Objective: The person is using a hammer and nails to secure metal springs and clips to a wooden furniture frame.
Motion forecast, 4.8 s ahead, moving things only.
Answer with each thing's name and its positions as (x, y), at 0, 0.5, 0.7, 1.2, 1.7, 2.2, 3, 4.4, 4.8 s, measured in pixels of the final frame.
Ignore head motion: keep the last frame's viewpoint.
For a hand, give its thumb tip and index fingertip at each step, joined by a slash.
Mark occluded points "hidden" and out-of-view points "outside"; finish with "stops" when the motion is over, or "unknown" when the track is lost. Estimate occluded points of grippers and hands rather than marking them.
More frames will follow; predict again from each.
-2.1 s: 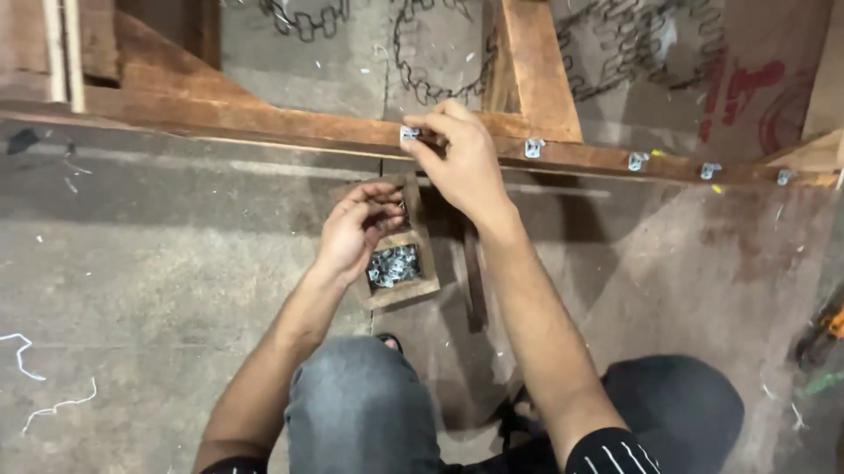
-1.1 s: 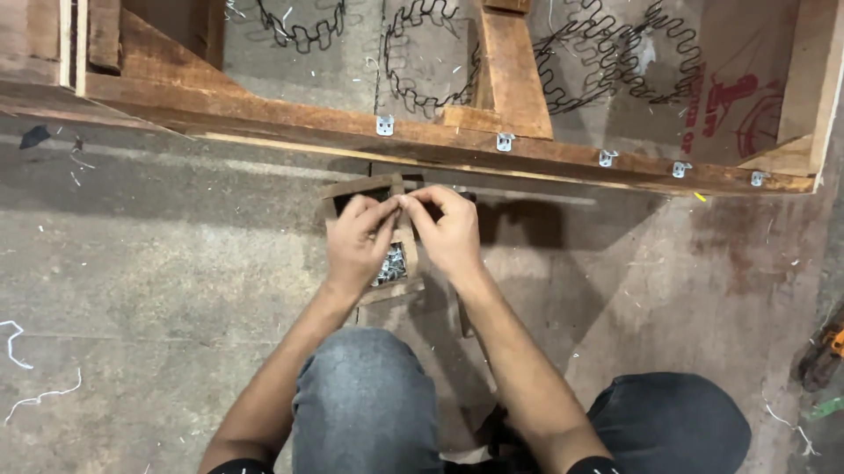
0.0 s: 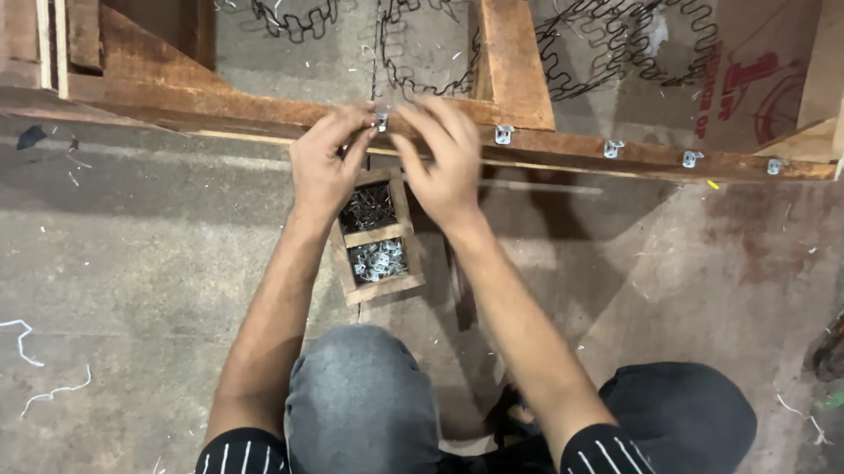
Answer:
wooden-handled hammer: (460, 270) (470, 242) (463, 248) (426, 192) (433, 189) (526, 250) (425, 219) (473, 252) (430, 233)
left hand: (372, 130)/(370, 117) (369, 133)/(368, 120) (373, 133)/(371, 118) (376, 133)/(372, 119) (376, 137)/(374, 122) (362, 151)/(363, 120) (361, 151)/(363, 124) (401, 260)/(402, 254) (252, 106)/(249, 91)
right hand: (405, 143)/(411, 122) (470, 271)/(484, 267) (475, 289)/(478, 288) (451, 254)/(442, 263) (455, 247)/(450, 255) (483, 297)/(466, 280) (457, 267)/(454, 268) (469, 272)/(486, 260) (426, 246)/(437, 225)

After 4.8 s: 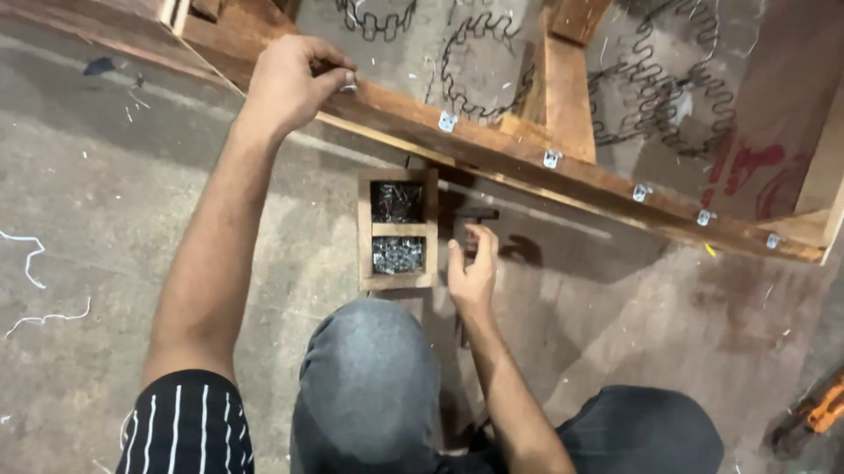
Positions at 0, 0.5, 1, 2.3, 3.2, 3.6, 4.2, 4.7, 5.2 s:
small metal spring clip: (348, 80) (339, 77) (334, 67) (340, 63) (357, 61) (357, 61) (357, 61) (345, 50) (347, 48)
left hand: (347, 75)/(347, 62) (344, 91)/(338, 68) (354, 83)/(345, 68) (336, 87)/(339, 38) (379, 172)/(395, 162) (380, 195)/(395, 185) (362, 157)/(363, 150) (327, 52)/(324, 43) (337, 50)/(331, 41)
right hand: (456, 242)/(470, 225) (446, 239)/(455, 224) (447, 238)/(451, 227) (450, 237)/(452, 227) (400, 232)/(403, 222) (401, 233)/(402, 229) (387, 167)/(392, 161) (345, 63)/(351, 34) (347, 61)/(352, 36)

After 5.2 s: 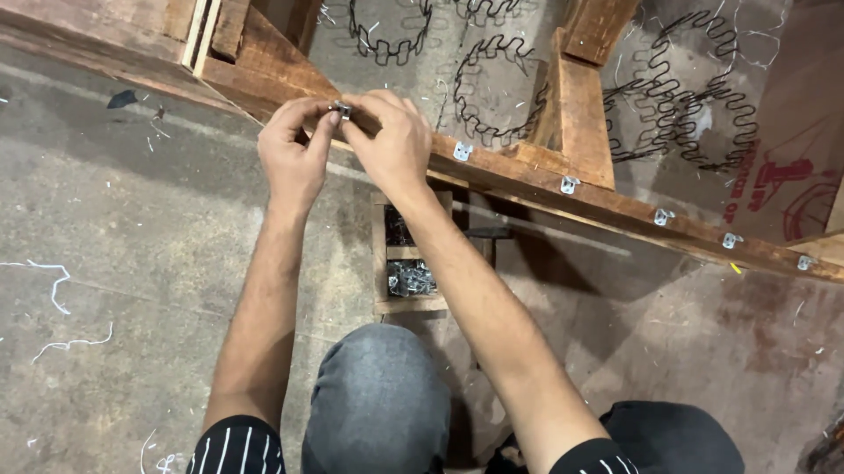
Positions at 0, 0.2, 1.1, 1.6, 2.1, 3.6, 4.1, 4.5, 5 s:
wooden-handled hammer: (489, 253) (489, 253) (489, 253) (489, 253) (489, 253) (370, 168) (382, 169) (410, 145) (359, 155)
small metal spring clip: (343, 111) (341, 107) (336, 103) (334, 99) (340, 95) hidden (290, 101) stops
left hand: (332, 114)/(327, 105) (329, 109)/(325, 101) (326, 111)/(323, 100) (323, 108)/(321, 98) (324, 104)/(322, 94) (316, 105)/(310, 92) (279, 88)/(292, 32) (283, 89)/(304, 42) (289, 93)/(310, 55)
right hand: (343, 123)/(348, 99) (342, 121)/(345, 94) (339, 120)/(339, 90) (336, 119)/(335, 86) (469, 241)/(490, 228) (387, 223)/(383, 239) (403, 225)/(390, 239) (409, 232)/(392, 235) (390, 210)/(387, 225)

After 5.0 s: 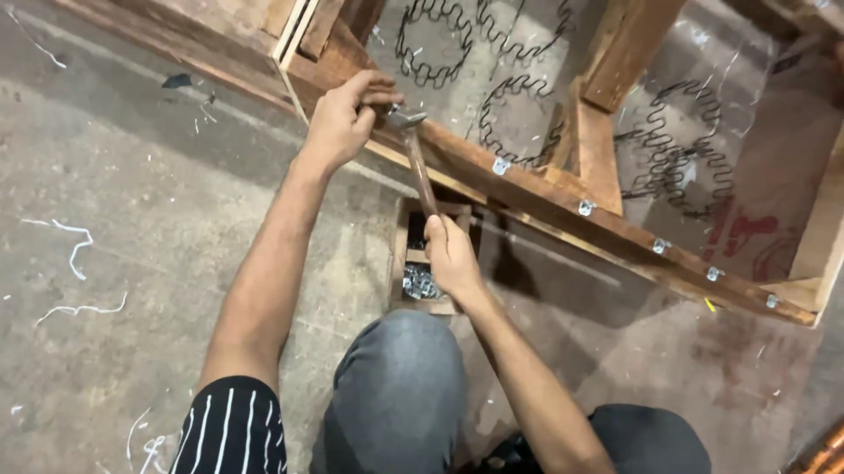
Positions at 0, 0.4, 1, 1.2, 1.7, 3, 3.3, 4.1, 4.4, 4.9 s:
wooden-handled hammer: (421, 176) (426, 187) (550, 278) (720, 394) outside outside stops
curled black zigzag spring: (699, 178) (699, 178) (699, 178) (699, 178) (699, 178) (708, 212) (774, 241) (747, 226) (747, 228) (699, 221)
curled black zigzag spring: (649, 167) (649, 167) (649, 167) (649, 167) (649, 167) (646, 232) (709, 199) (658, 187) stops
left hand: (366, 117)/(391, 89) (367, 113)/(391, 86) (309, 175)/(315, 183) (359, 285)/(363, 299) (563, 325)/(553, 331) (762, 193)/(739, 212) (803, 204)/(767, 229) (751, 220)/(743, 205) (746, 188)/(735, 191) (779, 211)/(744, 220)
right hand: (440, 228)/(430, 242) (438, 228)/(430, 248) (569, 316)/(567, 333) (700, 429)/(677, 430) outside (708, 388)/(712, 391) (843, 303)/outside (812, 280)/(802, 280) (813, 282)/(800, 281) (705, 250)/(689, 248)

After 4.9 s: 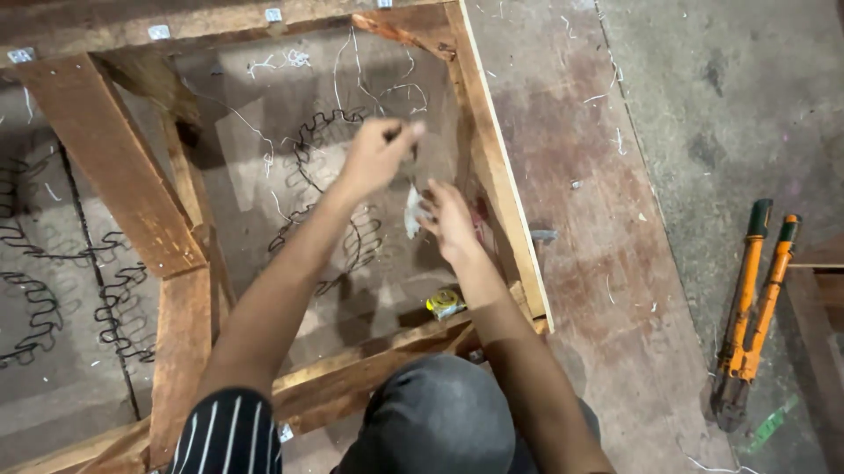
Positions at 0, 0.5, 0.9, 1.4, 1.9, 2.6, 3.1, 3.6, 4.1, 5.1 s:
wooden-handled hammer: (541, 263) (541, 263) (541, 263) (541, 263) (544, 266) (607, 222) (471, 26) (432, 19) (462, 49) (428, 38)
curled black zigzag spring: (411, 158) (421, 134) (407, 90) (395, 87) (405, 77) (392, 56) (401, 56) (400, 67) (403, 79) (369, 98)
left hand: (418, 127)/(411, 151) (439, 79)/(440, 98) (430, 12)/(427, 34) (413, 11)/(409, 31) outside/(412, 25) (409, 36)/(415, 59) (413, 57)/(418, 71) (410, 61)/(419, 75) (392, 81)/(393, 83) (355, 20)/(354, 14)
right hand: (435, 182)/(429, 185) (616, 267)/(611, 249) (617, 282)/(610, 271) (571, 283)/(571, 283) (541, 315)/(552, 299) (605, 258)/(611, 254) (474, 85)/(466, 105) (449, 66)/(448, 88) (450, 114)/(453, 134) (433, 117)/(438, 136)

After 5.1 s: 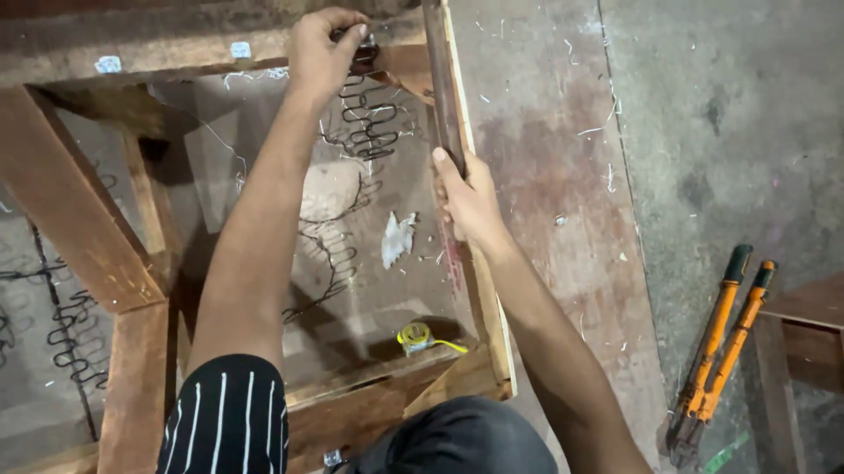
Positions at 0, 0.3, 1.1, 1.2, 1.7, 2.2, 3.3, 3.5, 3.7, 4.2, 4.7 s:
wooden-handled hammer: (443, 86) (438, 76) (442, 82) (425, 89) (462, 67) (419, 115) (416, 73) (472, 35) (425, 69) (441, 38) (433, 49)
curled black zigzag spring: (369, 116) (369, 114) (372, 122) (372, 122) (372, 122) (361, 131) (373, 117) (364, 91) (360, 81) (363, 88) (365, 88)
left hand: (361, 26)/(360, 18) (364, 27)/(366, 19) (323, 121)/(326, 118) (351, 166)/(356, 166) (326, 156)/(336, 161) (352, 33)/(350, 23) (369, 74)/(368, 79) (380, 93)/(396, 115) (375, 85)/(393, 107) (373, 87)/(390, 104) (371, 99)/(388, 114)
right hand: (437, 152)/(440, 172) (456, 147)/(443, 168) (447, 147)/(441, 152) (443, 144)/(436, 163) (460, 139)/(442, 161) (434, 167)/(422, 198) (442, 132)/(437, 163) (480, 68)/(454, 126) (451, 106)/(445, 137) (457, 86)/(450, 120) (427, 115)/(419, 138)

